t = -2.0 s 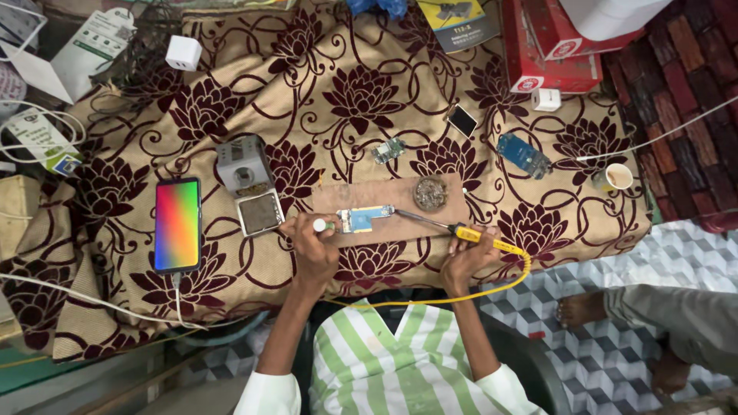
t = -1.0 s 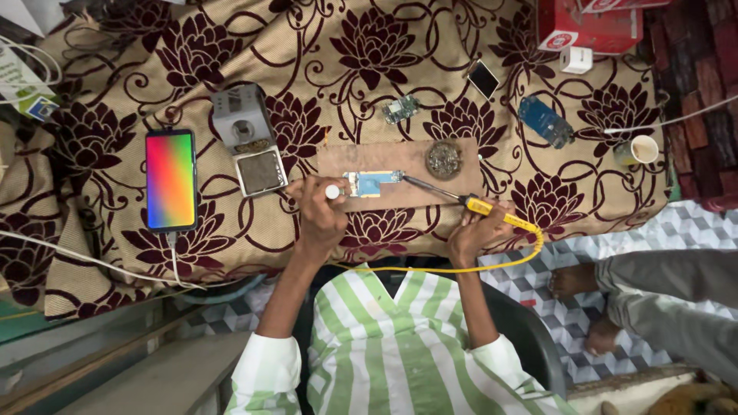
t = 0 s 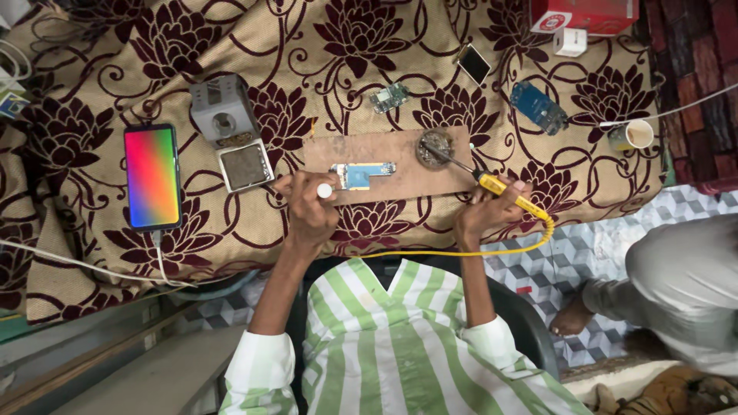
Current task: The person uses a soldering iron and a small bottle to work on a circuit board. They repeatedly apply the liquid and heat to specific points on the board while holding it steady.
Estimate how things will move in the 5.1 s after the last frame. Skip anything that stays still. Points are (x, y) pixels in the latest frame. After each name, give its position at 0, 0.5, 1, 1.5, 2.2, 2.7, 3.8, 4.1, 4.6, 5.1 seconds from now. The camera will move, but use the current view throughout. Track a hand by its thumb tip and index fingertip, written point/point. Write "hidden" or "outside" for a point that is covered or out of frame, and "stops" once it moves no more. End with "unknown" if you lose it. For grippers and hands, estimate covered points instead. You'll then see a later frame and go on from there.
yellow soldering iron: (490, 182) (489, 187) (477, 191) (476, 190) (475, 192) (505, 189) (478, 189) stops
right hand: (522, 184)/(503, 184) (525, 187)/(502, 187) (509, 188)/(496, 192) (510, 188)/(495, 190) (503, 189)/(495, 190) (537, 190)/(510, 192) (510, 186)/(499, 188) (513, 187)/(492, 189) (516, 185)/(492, 188) (507, 182)/(492, 187)

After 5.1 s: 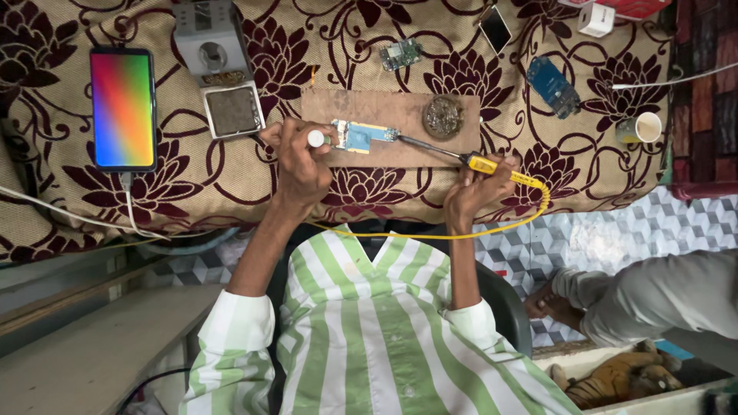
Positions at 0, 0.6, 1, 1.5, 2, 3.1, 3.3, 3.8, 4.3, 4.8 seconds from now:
slim green tube with white cap: (319, 138) (319, 137) (311, 141) (316, 135) (342, 122) (322, 64) (331, 61) (328, 60) (326, 61) (331, 63)
left hand: (318, 136)/(320, 132) (320, 136)/(322, 128) (315, 136)/(315, 132) (314, 132)/(322, 123) (333, 138)/(347, 122) (317, 81)/(333, 63) (320, 77)/(334, 61) (338, 75)/(342, 66) (320, 75)/(329, 62) (332, 72)/(337, 61)

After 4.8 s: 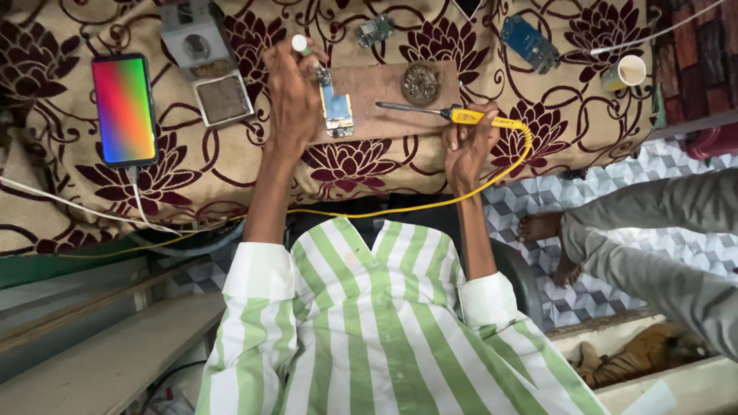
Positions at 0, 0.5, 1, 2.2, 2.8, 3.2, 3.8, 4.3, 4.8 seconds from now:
yellow soldering iron: (465, 115) (464, 117) (463, 117) (445, 123) (442, 114) (434, 121) (433, 119) (410, 115) (372, 183)
slim green tube with white cap: (303, 47) (307, 96) (304, 107) (307, 76) (313, 68) (309, 69) stops
left hand: (305, 54)/(309, 45) (305, 101)/(312, 94) (305, 104)/(312, 100) (313, 84)/(318, 76) (309, 87)/(317, 69) (310, 87)/(318, 75) (310, 90)/(317, 74) (307, 87)/(320, 73) (304, 91)/(314, 79)
right hand: (496, 115)/(471, 114) (499, 114)/(471, 114) (500, 113)/(472, 114) (477, 124)/(452, 125) (478, 101)/(459, 108) (460, 109)/(450, 119) (463, 102)/(448, 114) (428, 95)/(420, 111) (364, 182)/(367, 174)

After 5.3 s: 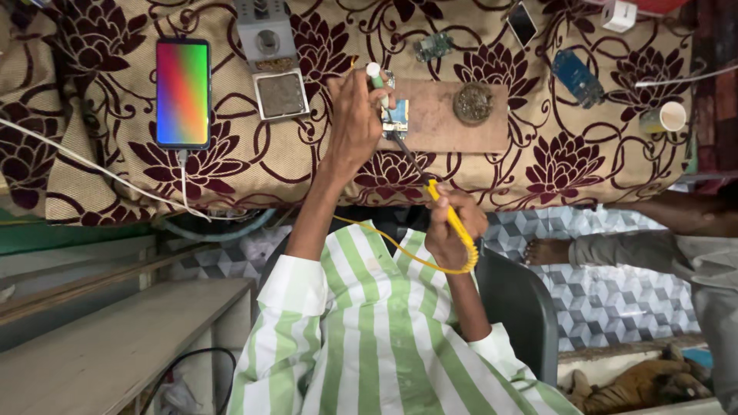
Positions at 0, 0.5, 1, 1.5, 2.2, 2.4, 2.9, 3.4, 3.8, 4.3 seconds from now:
yellow soldering iron: (438, 196) (434, 202) (465, 212) (492, 214) (489, 196) (493, 195) (485, 197) (489, 192) (476, 195) (481, 175)
slim green tube with white cap: (376, 77) (376, 84) (334, 89) (340, 111) (351, 61) (336, 50) (386, 64) stops
left hand: (366, 100)/(380, 84) (373, 97)/(382, 87) (343, 97)/(342, 80) (344, 116)/(344, 103) (352, 76)/(353, 54) (341, 65)/(341, 40) (374, 86)/(385, 59) (386, 69)/(392, 71) (388, 79)/(394, 75) (379, 88)/(386, 75)
right hand: (441, 197)/(443, 197) (425, 206)/(439, 202) (464, 220)/(474, 215) (504, 245)/(509, 219) (502, 208)/(504, 201) (514, 200)/(511, 198) (487, 208)/(496, 198) (490, 202)/(499, 195) (473, 207)/(485, 197) (487, 187)/(491, 179)

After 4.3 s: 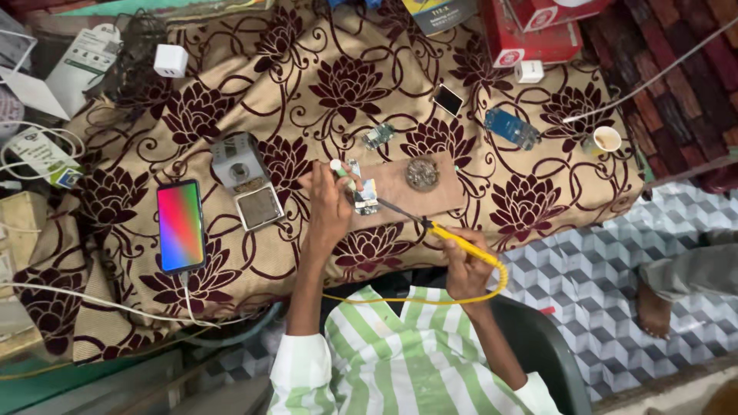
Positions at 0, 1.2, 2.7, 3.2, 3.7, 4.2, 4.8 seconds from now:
yellow soldering iron: (443, 232) (489, 225) (434, 241) (435, 236) (418, 228) (433, 194) (428, 190)
slim green tube with white cap: (340, 171) (338, 173) (332, 171) (333, 170) (332, 173) (452, 347) hidden
left hand: (339, 186)/(342, 176) (338, 188)/(340, 178) (332, 183)/(336, 172) (335, 182)/(337, 172) (333, 183)/(336, 177) (416, 317)/(411, 304) (491, 345)/(507, 347)
right hand: (450, 240)/(452, 233) (513, 231)/(505, 228) (446, 246)/(446, 240) (446, 237)/(445, 234) (421, 226)/(426, 229) (416, 190)/(426, 203) (412, 187)/(422, 196)

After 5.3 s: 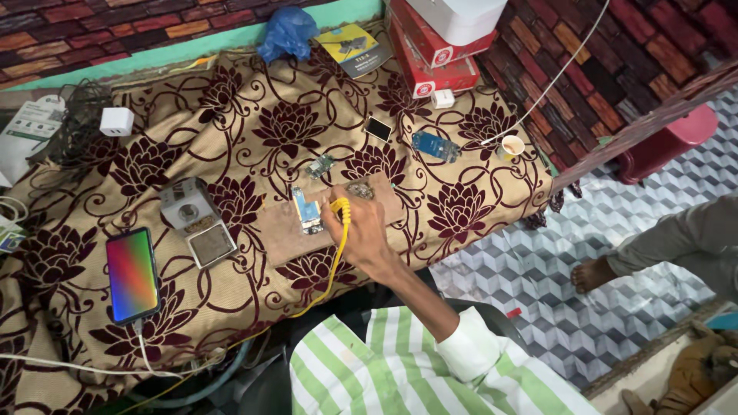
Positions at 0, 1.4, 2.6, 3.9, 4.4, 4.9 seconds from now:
slim green tube with white cap: hidden (252, 221) (279, 198) (275, 205) (273, 197) (274, 196)
light blue L-shaped circuit board: (307, 212) (307, 212) (298, 226) (294, 225) (301, 218) (299, 218)
left hand: (404, 370)/(420, 374) (252, 227)/(259, 221) (277, 217)/(280, 198) (272, 223)/(275, 205) (275, 206)/(273, 198) (276, 204)/(279, 196)
right hand: (324, 205)/(334, 209) (312, 213)/(322, 217) (310, 215)/(325, 222) (322, 202)/(330, 204) (318, 211)/(331, 219) (315, 216)/(324, 219)

